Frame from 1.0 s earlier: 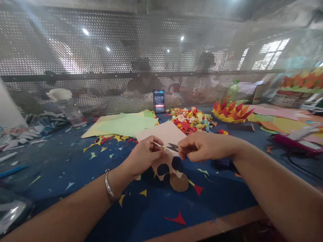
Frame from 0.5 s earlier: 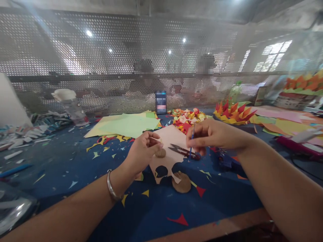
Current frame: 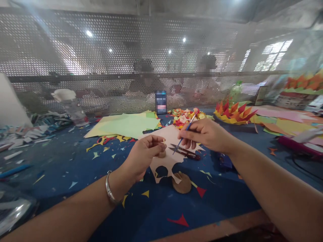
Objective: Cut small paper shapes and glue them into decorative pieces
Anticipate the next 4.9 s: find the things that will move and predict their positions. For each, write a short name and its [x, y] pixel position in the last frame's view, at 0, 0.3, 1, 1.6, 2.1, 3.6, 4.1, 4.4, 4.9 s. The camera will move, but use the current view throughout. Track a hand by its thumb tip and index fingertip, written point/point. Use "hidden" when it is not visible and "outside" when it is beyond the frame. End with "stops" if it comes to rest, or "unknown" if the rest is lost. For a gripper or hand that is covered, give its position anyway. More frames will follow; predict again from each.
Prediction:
small pale pink paper cutout: [160, 141] [163, 141] [164, 142] [165, 142] [167, 143] [168, 146] stops
left hand: [168, 145]/[164, 142] [170, 145]/[165, 143] [164, 136]/[165, 141] [167, 138]/[167, 143] [172, 142]/[168, 143] [173, 149]/[169, 144] stops
right hand: [178, 136]/[180, 141] [181, 123]/[177, 129] [181, 123]/[176, 129] [182, 122]/[177, 128] [182, 124]/[178, 131] [179, 139]/[183, 142] [178, 141]/[182, 145] stops

